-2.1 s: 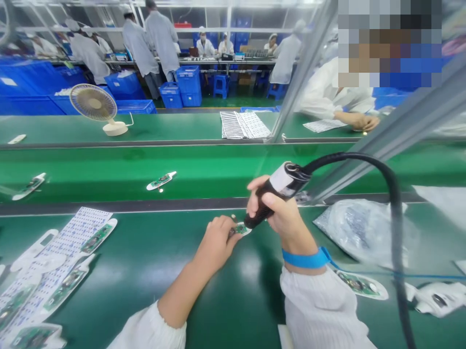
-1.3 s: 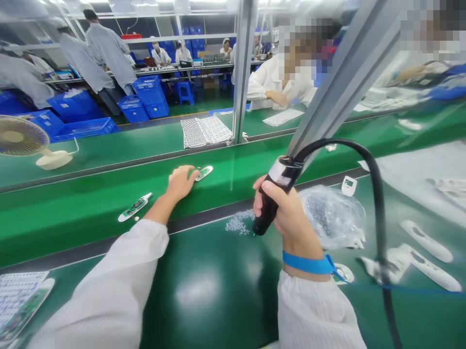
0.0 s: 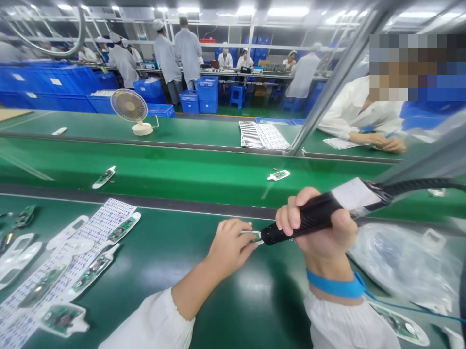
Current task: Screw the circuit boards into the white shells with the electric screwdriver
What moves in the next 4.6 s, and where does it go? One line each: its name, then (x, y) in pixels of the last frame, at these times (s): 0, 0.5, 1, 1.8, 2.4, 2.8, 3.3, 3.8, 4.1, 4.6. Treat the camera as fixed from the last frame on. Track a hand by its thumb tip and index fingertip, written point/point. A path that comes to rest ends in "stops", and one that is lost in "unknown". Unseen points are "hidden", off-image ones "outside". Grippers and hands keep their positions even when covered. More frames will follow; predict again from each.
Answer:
black electric screwdriver: (324, 210) (318, 209) (306, 208) (297, 207) (337, 205) (382, 208) (379, 209) (388, 209) (389, 211) (392, 211)
white shell with circuit board: (249, 238) (249, 238) (251, 238) (252, 238) (255, 235) (253, 167) (263, 169) (280, 170) (295, 170) (315, 174)
white shell with circuit board: (104, 177) (104, 177) (104, 177) (104, 177) (104, 177) (104, 177) (104, 177) (104, 177) (104, 177) (215, 186)
left hand: (255, 241)/(257, 237) (255, 244)/(252, 231) (252, 240)/(248, 237) (253, 240)/(251, 236) (249, 236)/(248, 233) (243, 169)/(240, 169) (237, 174)/(234, 168) (248, 171)/(245, 176) (252, 172)/(252, 176) (209, 165)/(206, 166)
right hand: (344, 210)/(303, 205) (316, 207)/(293, 203) (291, 209)/(280, 204) (273, 209)/(273, 212) (327, 202)/(306, 193) (370, 192)/(354, 197) (368, 190)/(350, 195) (379, 190)/(358, 196) (381, 190)/(360, 196) (383, 191)/(363, 196)

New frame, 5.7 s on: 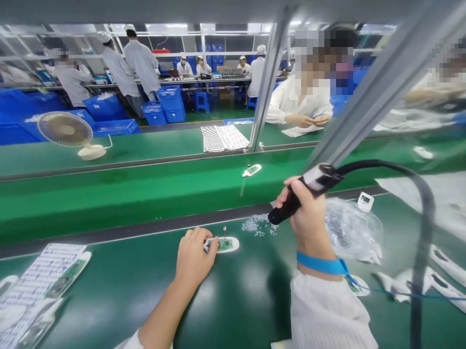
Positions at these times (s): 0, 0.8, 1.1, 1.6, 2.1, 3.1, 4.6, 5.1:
black electric screwdriver: (304, 193) (273, 198) (260, 201) (252, 205) (244, 206) (239, 207) (299, 196) (278, 200)
white shell with circuit board: (222, 245) (225, 246) (224, 246) (223, 247) (221, 245) (219, 247) (220, 174) (220, 174)
left hand: (214, 236)/(212, 241) (228, 246)/(229, 242) (225, 243)/(226, 246) (231, 246)/(226, 249) (228, 248)/(222, 245) (227, 247)/(222, 247) (239, 240)/(239, 233) (238, 242)/(240, 245)
right hand: (290, 179)/(288, 184) (285, 179)/(263, 188) (272, 183)/(251, 193) (261, 190)/(243, 198) (232, 205)/(228, 203) (218, 212)/(225, 218) (307, 183)/(285, 187) (288, 187)/(267, 193)

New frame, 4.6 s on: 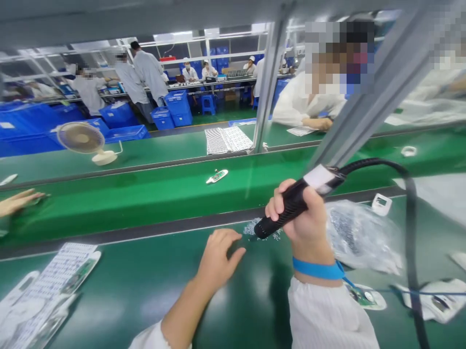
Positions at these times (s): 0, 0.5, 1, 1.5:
black electric screwdriver: (297, 201) (275, 205) (271, 208) (228, 225)
left hand: (240, 245)/(240, 237) (240, 247)/(241, 249) (239, 245)/(240, 246) (211, 242)/(225, 258)
right hand: (305, 187)/(283, 191) (284, 192)/(264, 197) (283, 189)/(262, 195) (253, 205)/(228, 213)

